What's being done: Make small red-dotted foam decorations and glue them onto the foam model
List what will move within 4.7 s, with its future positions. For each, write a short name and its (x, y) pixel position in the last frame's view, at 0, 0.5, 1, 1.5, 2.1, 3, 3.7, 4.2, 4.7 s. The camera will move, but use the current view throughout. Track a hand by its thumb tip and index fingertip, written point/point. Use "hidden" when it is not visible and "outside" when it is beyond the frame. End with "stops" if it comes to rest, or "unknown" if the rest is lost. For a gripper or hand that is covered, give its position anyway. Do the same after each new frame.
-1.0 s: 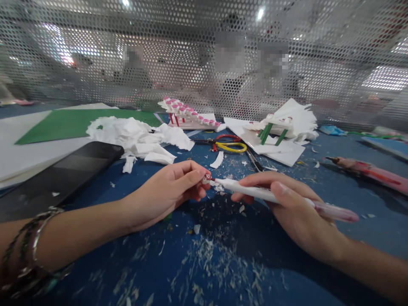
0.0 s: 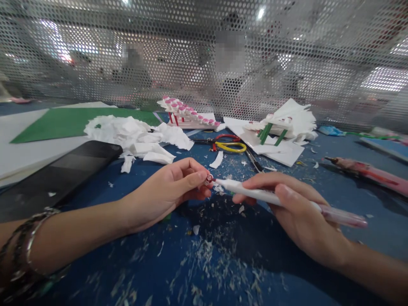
white marker with red tip: (290, 201) (293, 206) (295, 203) (296, 202) (299, 203) (303, 208) (304, 207) (302, 209) (306, 211)
left hand: (211, 174)/(207, 177) (215, 179)/(215, 180) (215, 184)/(217, 176) (216, 186)/(218, 181) (216, 188)/(216, 186) (214, 177)/(215, 178) (214, 181)/(211, 183) (214, 183)/(213, 185) (214, 181)/(214, 186)
right hand: (272, 187)/(246, 190) (274, 189)/(246, 191) (277, 185)/(250, 189) (278, 182)/(251, 190) (280, 188)/(252, 195) (282, 191)/(253, 196) (275, 190)/(247, 194) (270, 192)/(243, 197) (277, 194)/(247, 198)

